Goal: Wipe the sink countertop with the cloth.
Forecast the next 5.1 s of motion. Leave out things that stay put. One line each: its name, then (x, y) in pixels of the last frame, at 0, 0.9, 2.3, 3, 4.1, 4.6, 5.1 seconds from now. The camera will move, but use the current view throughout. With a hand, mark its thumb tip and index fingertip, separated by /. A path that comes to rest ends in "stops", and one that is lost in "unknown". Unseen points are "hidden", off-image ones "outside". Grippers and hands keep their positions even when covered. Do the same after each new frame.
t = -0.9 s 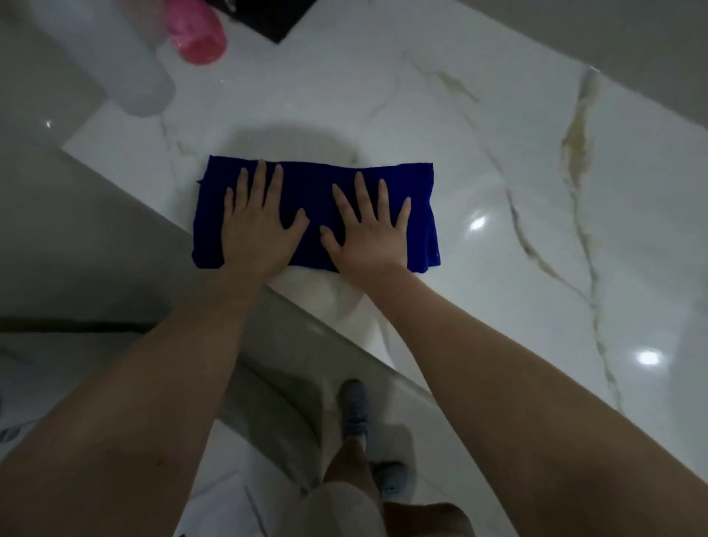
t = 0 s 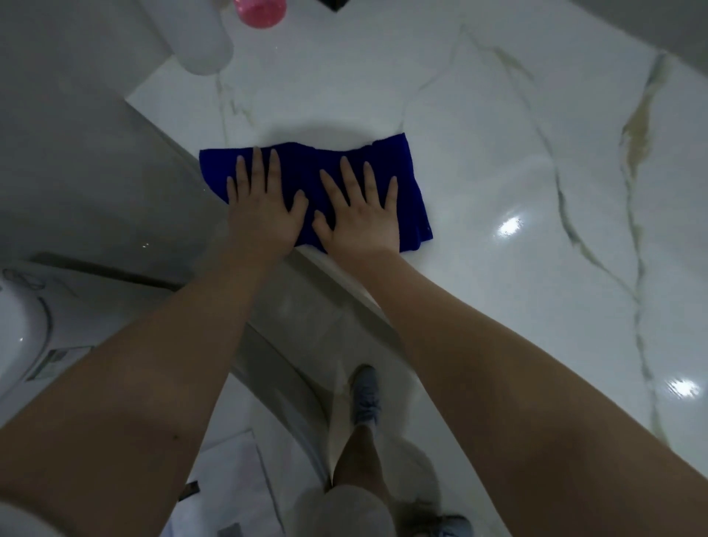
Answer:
blue cloth: (315, 195) outside outside outside outside outside outside
left hand: (297, 191)/(268, 151) outside/(703, 436) outside outside outside outside outside
right hand: (317, 210)/(326, 169) outside outside outside outside outside outside

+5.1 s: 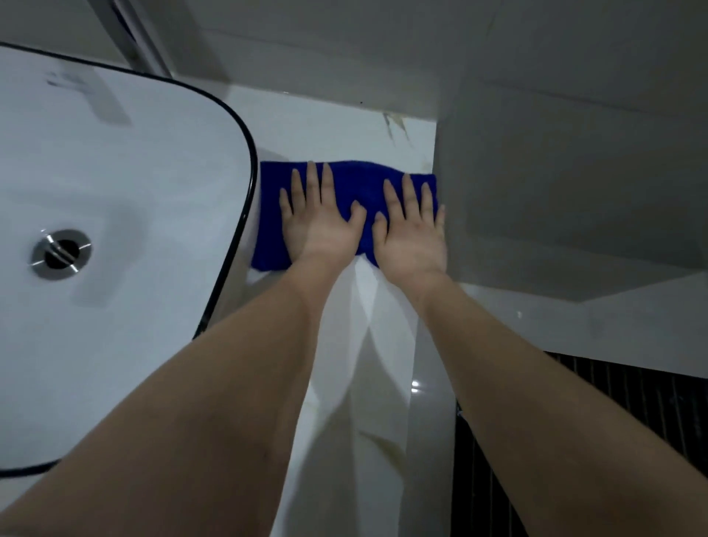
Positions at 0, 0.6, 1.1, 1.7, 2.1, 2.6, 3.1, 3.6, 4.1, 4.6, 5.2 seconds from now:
blue cloth: (352, 210) (309, 382) (98, 467) outside outside outside outside outside outside outside outside
left hand: (350, 200)/(320, 163) (283, 384)/(264, 330) (54, 470)/(52, 417) outside outside outside outside outside outside outside outside
right hand: (383, 212)/(392, 179) (332, 373)/(345, 319) (93, 477)/(146, 404) outside outside outside outside outside outside outside outside

